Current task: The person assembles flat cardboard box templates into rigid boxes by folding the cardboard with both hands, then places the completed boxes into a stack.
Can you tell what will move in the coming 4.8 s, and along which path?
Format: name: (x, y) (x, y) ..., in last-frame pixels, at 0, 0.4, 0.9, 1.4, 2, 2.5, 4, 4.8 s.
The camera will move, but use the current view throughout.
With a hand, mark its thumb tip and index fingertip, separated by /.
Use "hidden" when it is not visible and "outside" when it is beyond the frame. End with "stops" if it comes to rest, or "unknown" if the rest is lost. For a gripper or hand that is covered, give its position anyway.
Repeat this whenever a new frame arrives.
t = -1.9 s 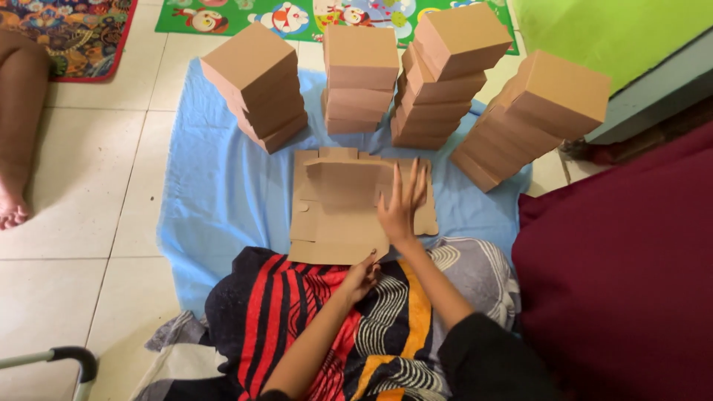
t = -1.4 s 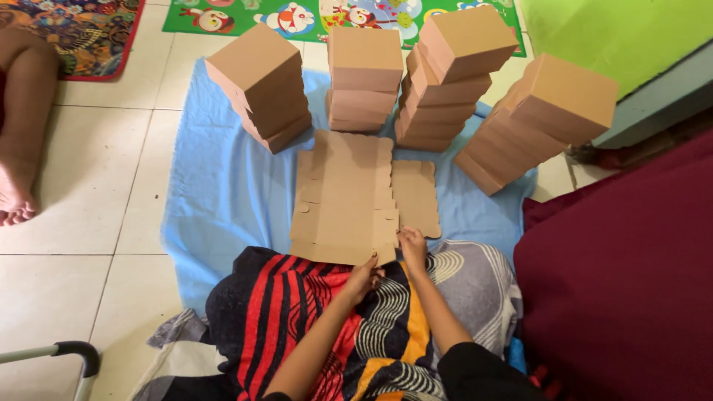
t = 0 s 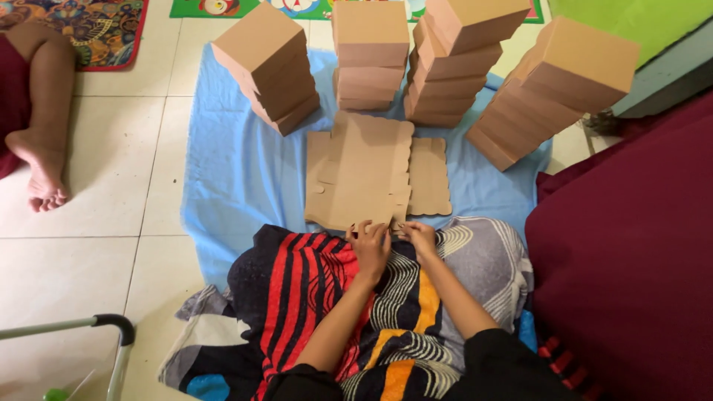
left hand: (386, 230)/(387, 230) (386, 233)/(390, 228) (389, 232)/(390, 226) (390, 232)/(389, 226) (388, 232)/(387, 226) (388, 233)/(388, 228) (386, 235)/(391, 231) (340, 219)/(331, 214)

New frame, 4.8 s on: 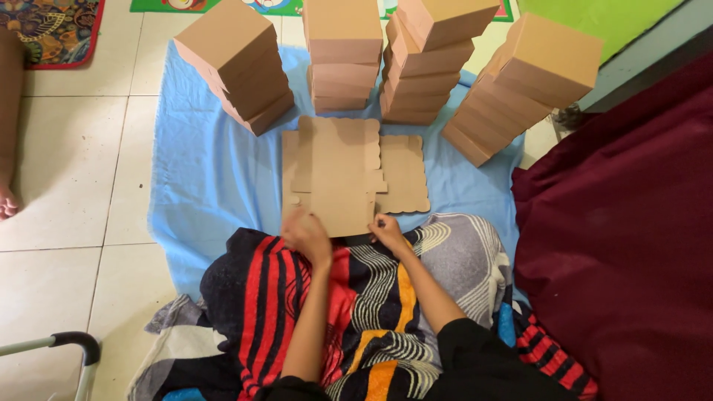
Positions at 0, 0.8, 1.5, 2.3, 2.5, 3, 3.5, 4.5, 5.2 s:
brown cardboard box template: (338, 178) (353, 174) (361, 172) stops
left hand: (315, 216)/(305, 211) (332, 227)/(324, 216) (342, 228)/(327, 221) (351, 233)/(344, 224) (352, 232)/(344, 223) (350, 235)/(345, 225) (351, 235)/(346, 226) stops
right hand: (369, 225)/(374, 227) (365, 228)/(371, 216) (367, 218)/(370, 224) (366, 221)/(365, 224) (366, 223)/(362, 222) (373, 231)/(360, 224) (370, 230)/(362, 226) (366, 230)/(361, 218) (367, 230)/(365, 202)

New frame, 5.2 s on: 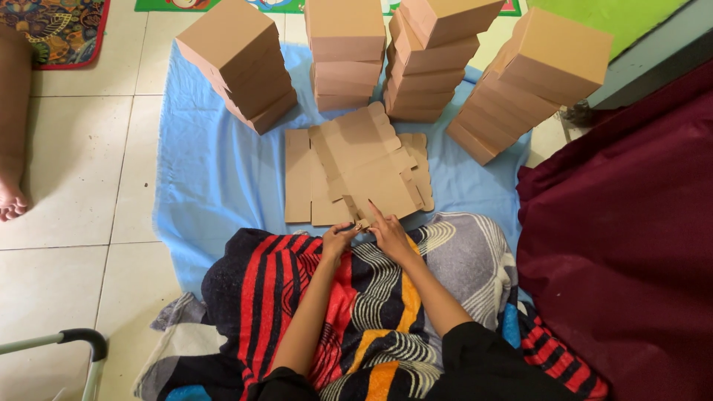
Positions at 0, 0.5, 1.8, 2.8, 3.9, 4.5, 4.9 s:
brown cardboard box template: (363, 167) (362, 168) (361, 172) (355, 184) (364, 185) (363, 181) (369, 183)
left hand: (358, 230)/(348, 226) (360, 229)/(349, 227) (353, 231)/(350, 218) (322, 233)/(324, 212) (403, 181)/(389, 159) (394, 206)/(395, 174) (399, 214)/(396, 206)
right hand: (370, 228)/(367, 200) (368, 229)/(367, 209) (404, 204)/(411, 194) (381, 221)/(395, 196) (398, 205)/(396, 201) (401, 206)/(404, 204) (397, 208)/(397, 208)

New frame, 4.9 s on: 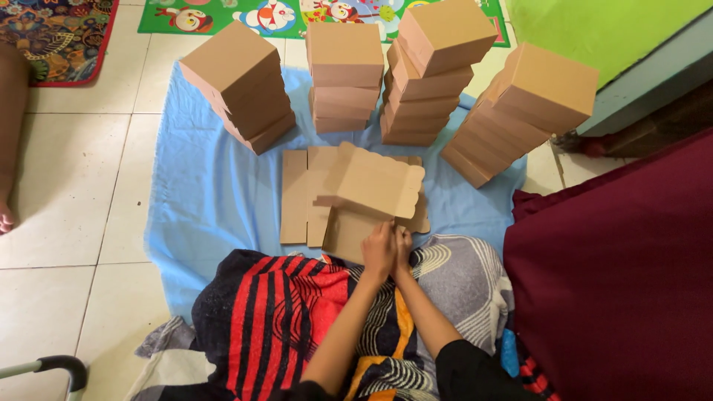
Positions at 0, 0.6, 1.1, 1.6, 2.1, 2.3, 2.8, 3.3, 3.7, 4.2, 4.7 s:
brown cardboard box template: (365, 203) (352, 207) (354, 208) (352, 211) (354, 210) (355, 209) (353, 205) (358, 207) (355, 211) (366, 207) (371, 213)
left hand: (395, 234)/(393, 226) (373, 242)/(375, 237) (373, 243)/(375, 242) (373, 245)/(375, 243) (375, 246)/(377, 243) (374, 246)/(377, 242) (370, 241)/(374, 235) (374, 244)/(378, 236) (373, 246)/(377, 236) (369, 251)/(378, 250) (337, 240)/(319, 232)
right hand: (393, 228)/(393, 227) (379, 235)/(379, 235) (383, 236)/(387, 239) (381, 236)/(385, 234) (380, 239)/(386, 236) (379, 238)/(384, 235) (388, 234)/(389, 233) (389, 232)/(389, 232) (382, 233)/(384, 232) (384, 240)/(391, 246) (397, 236)/(405, 238)

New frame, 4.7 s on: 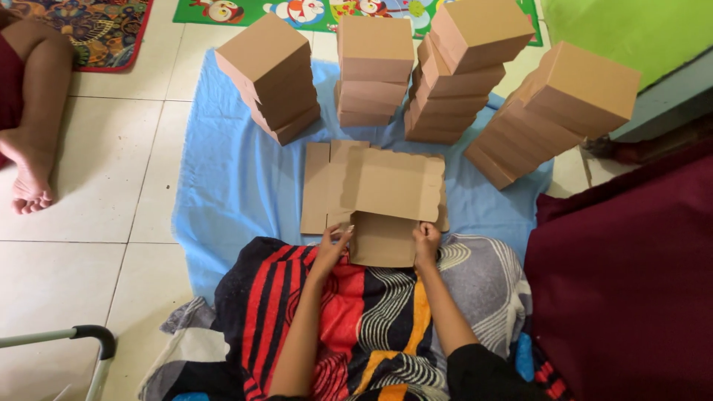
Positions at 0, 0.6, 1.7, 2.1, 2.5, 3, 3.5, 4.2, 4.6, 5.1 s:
brown cardboard box template: (390, 208) (385, 206) (395, 208) (409, 216) (414, 219) (410, 220) (387, 208) (391, 209) stops
left hand: (355, 233)/(338, 224) (353, 235)/(352, 222) (357, 247)/(356, 222) (360, 251)/(365, 219) (360, 255)/(374, 222) (361, 251)/(370, 221) (358, 234)/(357, 226) (352, 230)/(354, 229) stops
right hand: (415, 233)/(423, 235) (385, 232)/(384, 220) (359, 205)/(364, 198) (385, 191)/(386, 185) (398, 197)/(400, 189) (391, 205)/(392, 201) (363, 222)/(364, 210) (369, 226)/(369, 225) stops

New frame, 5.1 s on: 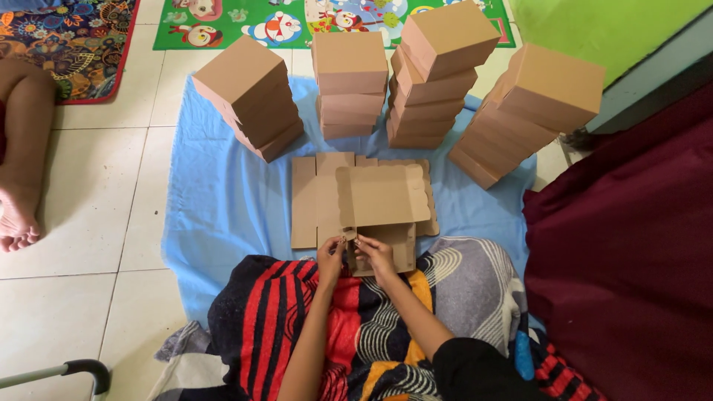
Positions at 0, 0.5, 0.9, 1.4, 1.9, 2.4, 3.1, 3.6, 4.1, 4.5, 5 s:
brown cardboard box template: (381, 218) (379, 222) (379, 223) (379, 223) (378, 224) (376, 222) (370, 231) (341, 232) (336, 233) (333, 236) (327, 240)
left hand: (344, 242)/(345, 237) (346, 243)/(346, 240) (345, 244)/(346, 240) (349, 245)/(344, 235) (353, 247)/(344, 234) (348, 248)/(346, 230) (332, 248)/(333, 223) (347, 246)/(345, 246) (360, 252)/(358, 259) (349, 252)/(352, 249) (353, 258)/(357, 251)
right hand: (357, 244)/(359, 236) (351, 246)/(358, 241) (351, 247)/(357, 242) (352, 249)/(356, 242) (355, 256)/(356, 241) (368, 247)/(357, 239) (410, 215)/(415, 208) (389, 228)/(371, 224) (382, 237)/(371, 234) (370, 243)/(366, 243) (361, 249)/(360, 250)

